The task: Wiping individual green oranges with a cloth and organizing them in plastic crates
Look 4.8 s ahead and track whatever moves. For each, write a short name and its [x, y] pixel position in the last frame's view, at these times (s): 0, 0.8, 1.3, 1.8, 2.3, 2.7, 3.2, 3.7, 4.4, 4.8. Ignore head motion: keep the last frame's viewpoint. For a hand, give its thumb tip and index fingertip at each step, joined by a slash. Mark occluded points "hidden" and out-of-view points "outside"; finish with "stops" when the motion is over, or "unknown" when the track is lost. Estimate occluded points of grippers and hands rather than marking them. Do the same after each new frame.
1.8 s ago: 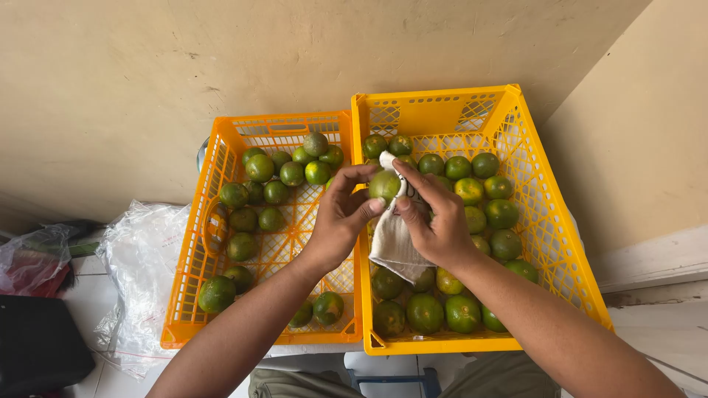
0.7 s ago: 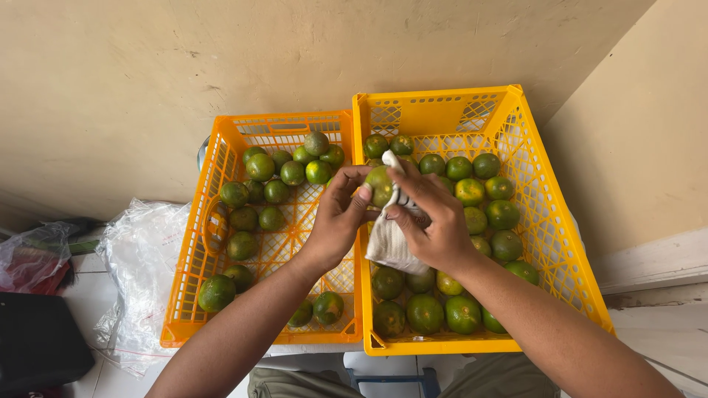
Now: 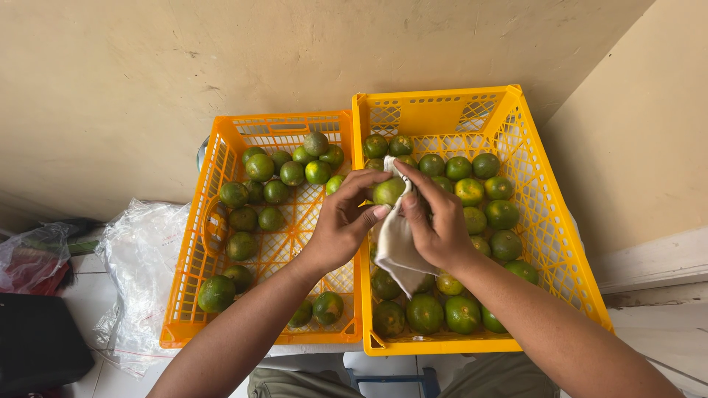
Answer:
white printed cloth: [399, 238] [389, 226] [388, 230] [392, 232] [386, 230] [388, 225] [395, 231] [395, 232] [391, 231] [396, 239]
left hand: [385, 204]/[386, 174] [362, 185]/[373, 170] [370, 191]/[379, 168] [382, 196]/[388, 169] [379, 193]/[385, 168] [378, 192]/[382, 164] [378, 194]/[381, 169] [377, 190]/[381, 170] [371, 191]/[374, 168] [377, 193]/[367, 158]
right hand: [407, 198]/[395, 162] [387, 208]/[380, 170] [385, 207]/[381, 166] [393, 205]/[388, 166] [390, 206]/[384, 168] [390, 202]/[383, 165] [394, 201]/[392, 160] [399, 194]/[392, 160] [391, 199]/[386, 162] [397, 199]/[392, 159]

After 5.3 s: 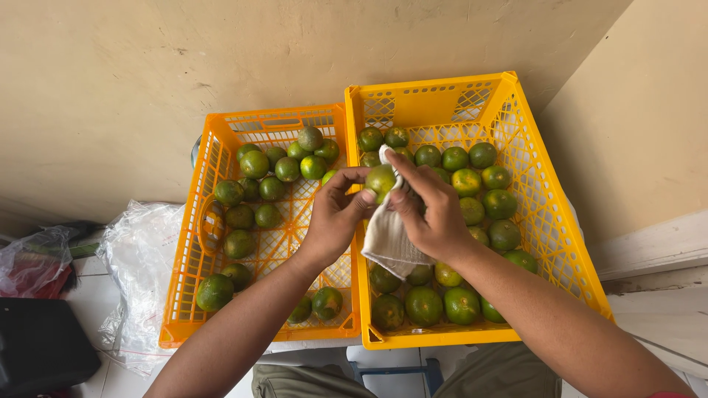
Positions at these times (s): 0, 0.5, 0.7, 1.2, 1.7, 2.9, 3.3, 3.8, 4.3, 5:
white printed cloth: [388, 230] [393, 230] [382, 221] [384, 216] [385, 218] [409, 199] [400, 156] [349, 201] [349, 240] [366, 247]
green orange: [381, 181] [384, 183] [374, 185] [377, 181] [377, 180] [375, 176] [299, 135] [310, 142] [337, 154] [380, 177]
left hand: [380, 193]/[380, 163] [379, 199]/[378, 165] [380, 199]/[376, 165] [370, 190]/[371, 169] [373, 187]/[374, 161] [370, 183]/[365, 159] [288, 144]/[276, 128] [300, 146]/[289, 134] [324, 155]/[318, 142] [379, 190]/[370, 159]
right hand: [396, 193]/[385, 154] [394, 188]/[383, 149] [395, 190]/[383, 152] [385, 196]/[380, 157] [383, 195]/[377, 159] [394, 189]/[389, 161] [428, 162]/[416, 139] [359, 220]/[349, 187] [351, 244]/[344, 230] [389, 181]/[385, 163]

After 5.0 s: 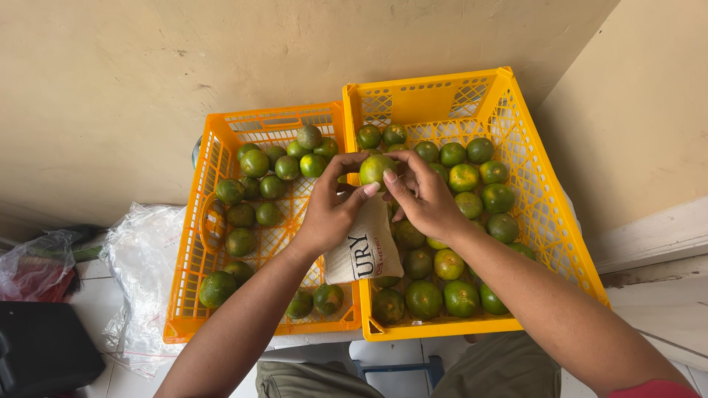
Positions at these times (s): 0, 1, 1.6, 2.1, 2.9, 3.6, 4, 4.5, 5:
green orange: [378, 171] [428, 108] [419, 129] stops
green orange with yellow patch: [313, 166] [313, 166] [313, 166] [313, 166] hidden hidden hidden [302, 201] [293, 186]
green orange: [287, 168] [287, 168] [287, 168] [287, 168] [287, 168] [287, 168] [287, 168] [297, 176] [304, 176]
left hand: [377, 185]/[367, 154] [417, 146]/[408, 112] [412, 167]/[402, 140] [412, 168]/[403, 139] [309, 121]/[307, 109] [290, 192]/[283, 171] [299, 207]/[293, 182] [310, 218]/[296, 192] [305, 196]/[287, 178]
right hand: [387, 176]/[382, 159] [427, 108]/[443, 99] [422, 120]/[430, 130] [424, 126]/[432, 123] [338, 121]/[337, 114] [313, 187]/[311, 159] [318, 193]/[313, 169] [319, 200]/[318, 193] [299, 160]/[300, 148]

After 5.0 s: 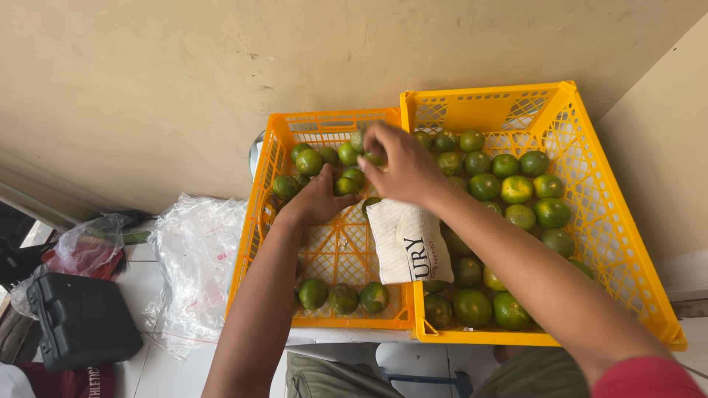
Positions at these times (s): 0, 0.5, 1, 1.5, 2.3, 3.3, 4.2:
white printed cloth: [407, 240] [422, 203] [463, 198] [448, 178] [463, 208] [458, 215] [451, 198]
green orange with yellow patch: [346, 187] [352, 180] [444, 163] [435, 166] [458, 179] [460, 181] [441, 174]
left hand: [359, 197]/[340, 179] [348, 160]/[364, 162] [450, 155]/[447, 153] [424, 163]/[440, 166] [464, 193]/[454, 169] [462, 193]/[453, 170] [436, 177]/[444, 164]
right hand: [363, 161]/[365, 150] [442, 212]/[438, 211] [517, 149]/[488, 184] [475, 179]/[455, 151] [481, 175]/[470, 147] [488, 170]/[466, 147] [463, 182]/[455, 148]

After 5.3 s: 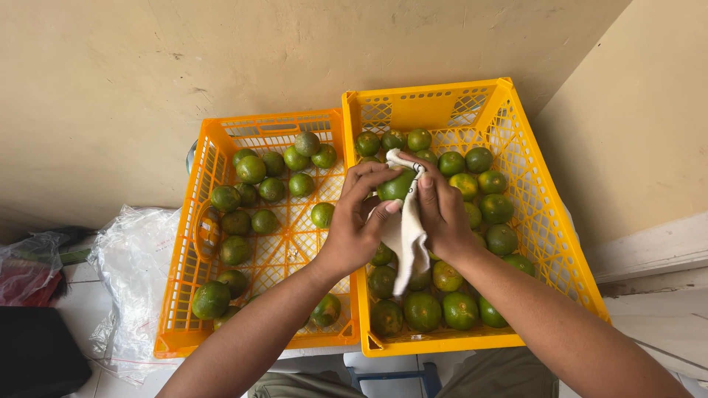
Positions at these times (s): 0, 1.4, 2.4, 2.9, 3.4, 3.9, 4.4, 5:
white printed cloth: [407, 224] [404, 223] [404, 225] [401, 227] [403, 224] [401, 222] [393, 220] [392, 212]
green orange with yellow patch: [396, 185] [392, 182] [392, 181] [392, 184] [396, 180] [393, 181] [385, 174] [383, 173]
left hand: [393, 197]/[396, 167] [391, 197]/[388, 161] [394, 200]/[389, 158] [391, 196]/[393, 163] [388, 191]/[391, 166] [387, 191]/[388, 164] [386, 191]/[381, 157] [373, 183]/[374, 158]
right hand: [432, 173]/[401, 149] [414, 185]/[397, 149] [412, 190]/[399, 149] [416, 187]/[399, 149] [419, 187]/[405, 152] [419, 187]/[401, 149] [403, 192]/[392, 152] [400, 196]/[394, 153]

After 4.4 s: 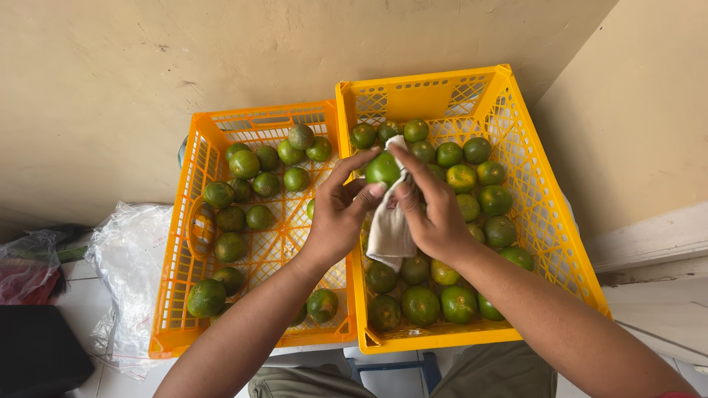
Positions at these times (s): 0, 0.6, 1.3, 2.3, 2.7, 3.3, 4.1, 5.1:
white printed cloth: [391, 217] [390, 208] [396, 219] [391, 216] [400, 221] [387, 216] [406, 216] [387, 211]
left hand: [383, 186]/[378, 152] [370, 178]/[371, 152] [384, 191]/[382, 146] [378, 185]/[372, 150] [380, 186]/[383, 154] [375, 179]/[372, 151] [387, 194]/[381, 156] [368, 177]/[373, 173]
right hand: [401, 188]/[389, 147] [398, 191]/[390, 148] [411, 182]/[400, 140] [403, 189]/[394, 142] [420, 182]/[401, 142] [395, 193]/[392, 146] [425, 181]/[406, 141] [384, 199]/[380, 155]

